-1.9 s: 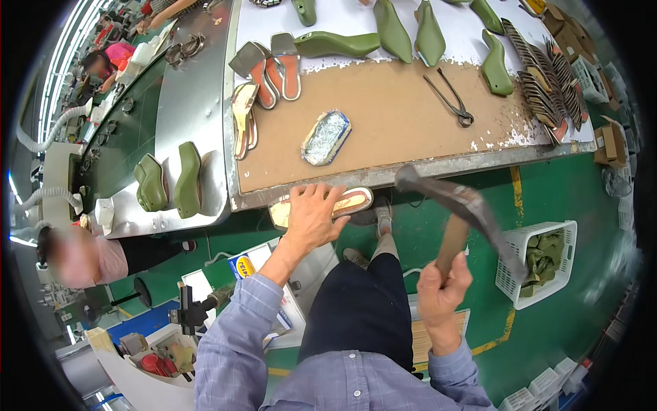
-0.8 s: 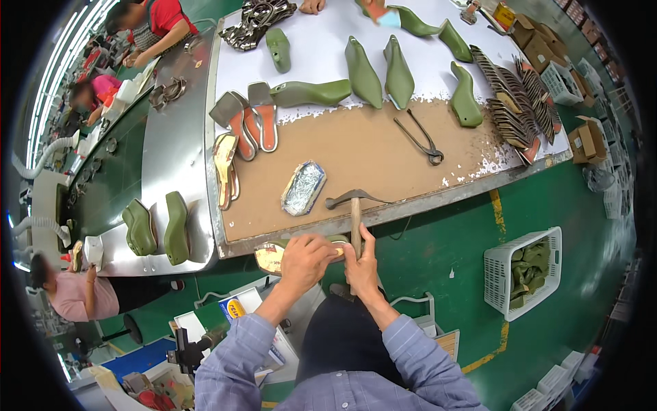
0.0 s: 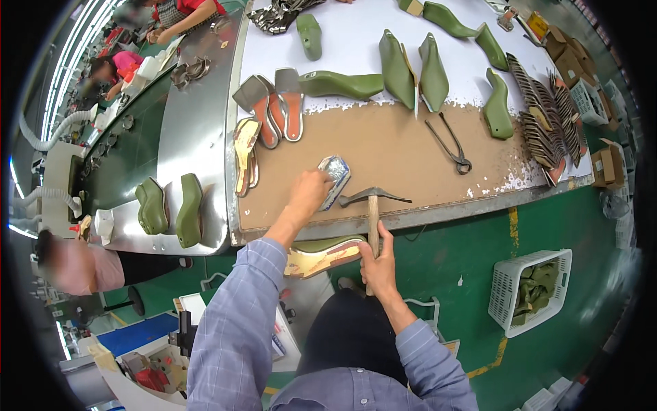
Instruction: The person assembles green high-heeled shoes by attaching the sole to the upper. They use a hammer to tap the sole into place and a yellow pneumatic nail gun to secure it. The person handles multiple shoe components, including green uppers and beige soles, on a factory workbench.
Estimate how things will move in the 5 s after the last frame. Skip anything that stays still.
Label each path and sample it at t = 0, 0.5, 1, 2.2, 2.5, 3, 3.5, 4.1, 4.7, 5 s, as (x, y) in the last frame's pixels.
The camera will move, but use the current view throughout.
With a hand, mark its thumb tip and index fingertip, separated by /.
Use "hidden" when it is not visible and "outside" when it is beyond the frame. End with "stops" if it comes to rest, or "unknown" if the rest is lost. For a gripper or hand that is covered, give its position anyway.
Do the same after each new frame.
wooden-handled cobbler's hammer: (374, 222) (372, 224) (371, 223) (417, 274) (417, 281) (398, 284) (406, 259) (402, 281) (387, 271) (409, 291)
green shoe last with square-toed sole: (322, 256) (318, 257) (316, 256) (316, 252) (317, 253) (309, 254) (317, 249) stops
left hand: (331, 185)/(329, 182) (324, 186)/(321, 183) (323, 194)/(319, 197) (343, 246)/(346, 244) (343, 246)/(347, 244) (348, 250)/(348, 245) (337, 263)/(336, 237) (340, 262)/(337, 241) stops
right hand: (360, 244)/(379, 223) (360, 243)/(378, 221) (360, 242)/(378, 221) (412, 291)/(421, 276) (413, 297)/(422, 283) (394, 314)/(403, 293) (407, 276)/(411, 260) (396, 312)/(403, 295) (394, 295)/(397, 288) (394, 305)/(399, 289)

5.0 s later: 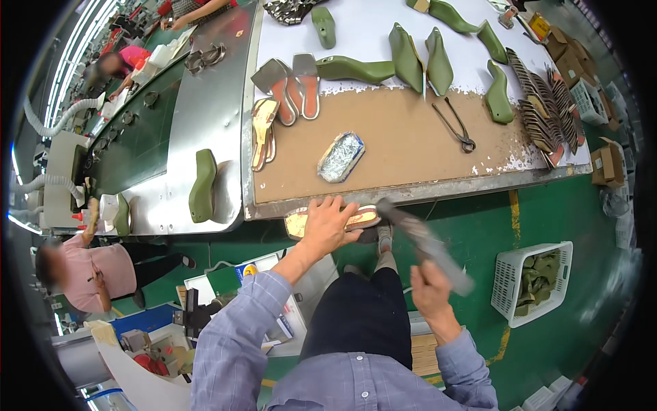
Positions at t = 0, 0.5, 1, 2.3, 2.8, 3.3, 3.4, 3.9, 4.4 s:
wooden-handled cobbler's hammer: (424, 257) (416, 230) (434, 142) (427, 145) stops
green shoe last with square-toed sole: (332, 220) (335, 220) (351, 202) (178, 186) stops
green pointed shoe last: (406, 60) (406, 60) (406, 60) (406, 60) (412, 69) (434, 184) (460, 186) (419, 259) (401, 270)
pointed reddish insole with white label: (424, 69) (424, 69) (424, 69) (425, 81) (477, 109) (454, 175) (449, 188) (420, 244) (401, 266)
folding chair with tan slatted seat: (425, 347) (425, 347) (425, 347) (425, 347) (425, 347) (425, 347) (425, 347) (402, 347) (456, 291)
left hand: (357, 232)/(355, 208) (356, 233)/(349, 203) (354, 215)/(335, 182) (309, 126)/(296, 112) (420, 69)/(408, 66) (424, 133)/(436, 132) (453, 157)/(453, 159) (418, 266)/(409, 248) (401, 281)/(402, 259)
right hand: (410, 269)/(416, 250) (407, 257)/(419, 236) (446, 173)/(444, 153) (427, 87)/(431, 83) (471, 125)/(469, 119) (443, 211)/(400, 218) (431, 247)/(419, 245) (439, 324)/(437, 333) (463, 177)/(467, 177)

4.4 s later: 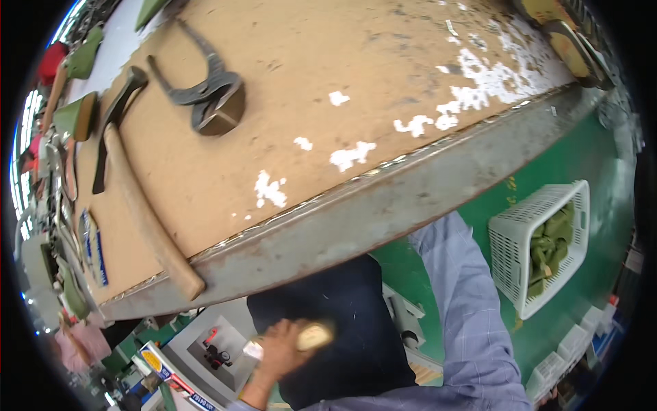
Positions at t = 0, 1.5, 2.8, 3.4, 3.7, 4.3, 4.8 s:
green pointed shoe last: (304, 337) (286, 346) (272, 363) (287, 352) (285, 351) (300, 335) (303, 334)
pointed reddish insole with white label: (292, 342) (282, 359) (268, 374) (283, 365) (283, 363) (301, 339) (307, 336)
left hand: (311, 348)/(302, 320) (314, 351)/(297, 334) (292, 370)/(255, 354) (293, 364)/(265, 359) (295, 364)/(268, 358) (303, 359)/(302, 352) (304, 360)/(300, 352)
right hand: (393, 135)/(402, 133) (335, 340)/(319, 321) (339, 360)/(321, 300) (355, 354)/(334, 327) (347, 344)/(318, 323) (361, 324)/(341, 322) (366, 325)/(346, 324)

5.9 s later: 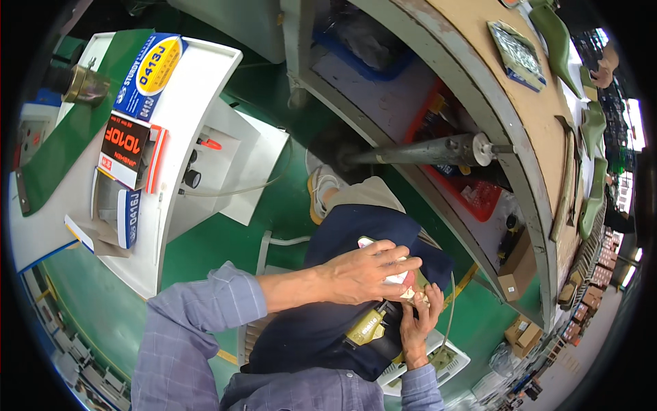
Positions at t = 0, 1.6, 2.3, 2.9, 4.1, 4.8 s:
yellow pneumatic nail gun: (376, 332) (417, 353) (409, 331) (448, 366) (438, 350) (439, 348)
left hand: (389, 290)/(406, 287) (379, 292)/(404, 274) (378, 292)/(406, 275) (366, 287)/(394, 262) (409, 305)/(444, 292) (409, 305)/(445, 293)
right hand: (403, 301)/(414, 295) (391, 363)/(398, 344) (386, 332)/(388, 327) (420, 372)/(419, 361) (438, 374)/(417, 342) (436, 372)/(421, 334)

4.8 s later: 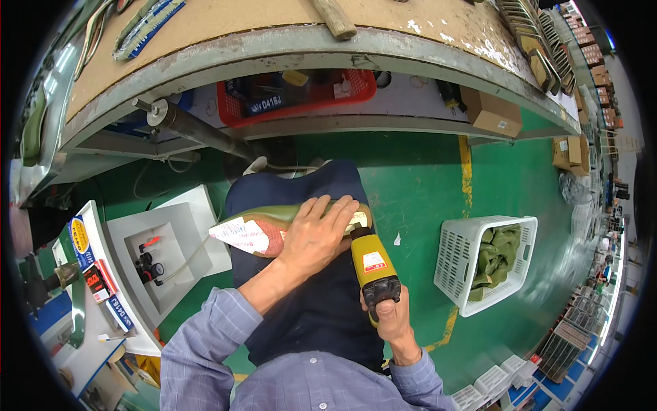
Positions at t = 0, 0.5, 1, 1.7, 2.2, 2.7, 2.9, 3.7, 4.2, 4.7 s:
pointed reddish insole with white label: (286, 233) (287, 229) (47, 78) outside hidden hidden hidden hidden hidden hidden
yellow pneumatic nail gun: (375, 270) (369, 299) (327, 293) hidden hidden hidden hidden hidden hidden (299, 288)
green pointed shoe last with labelled insole: hidden hidden hidden hidden hidden hidden hidden (94, 14) hidden (210, 223)
right hand: (383, 304)/(369, 261) (367, 328)/(369, 271) (323, 306)/(328, 287) outside (458, 2)/outside (474, 11)/outside (485, 11)/outside (460, 4)/outside unknown

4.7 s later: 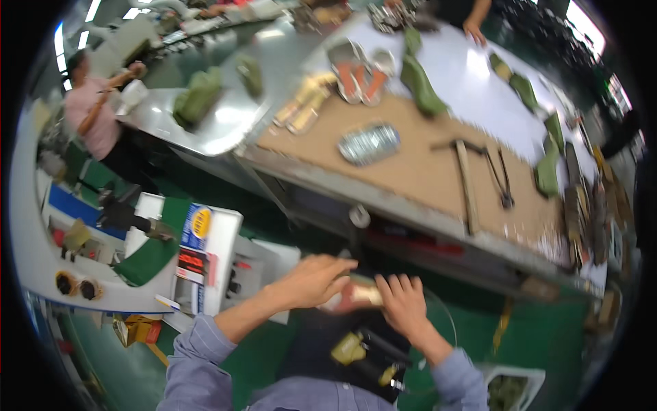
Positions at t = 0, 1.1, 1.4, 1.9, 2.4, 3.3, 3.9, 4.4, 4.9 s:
green pointed shoe last with labelled insole: (354, 295) (360, 299) (365, 302) (370, 304) (369, 305) (377, 305) (380, 307) (379, 308) (360, 306)
left hand: (345, 285)/(353, 258) (343, 302)/(338, 276) (337, 297)/(328, 280) (334, 298)/(335, 287) (330, 297)/(334, 294) (362, 317)/(364, 302) (360, 317)/(366, 300) (360, 319)/(367, 302) (354, 327)/(353, 309)
right hand: (384, 300)/(380, 276) (383, 321)/(389, 294) (385, 321)/(396, 296) (387, 324)/(397, 296) (391, 325)/(396, 300) (393, 325)/(399, 302) (397, 324)/(399, 306) (405, 326)/(405, 310) (393, 342)/(398, 326)

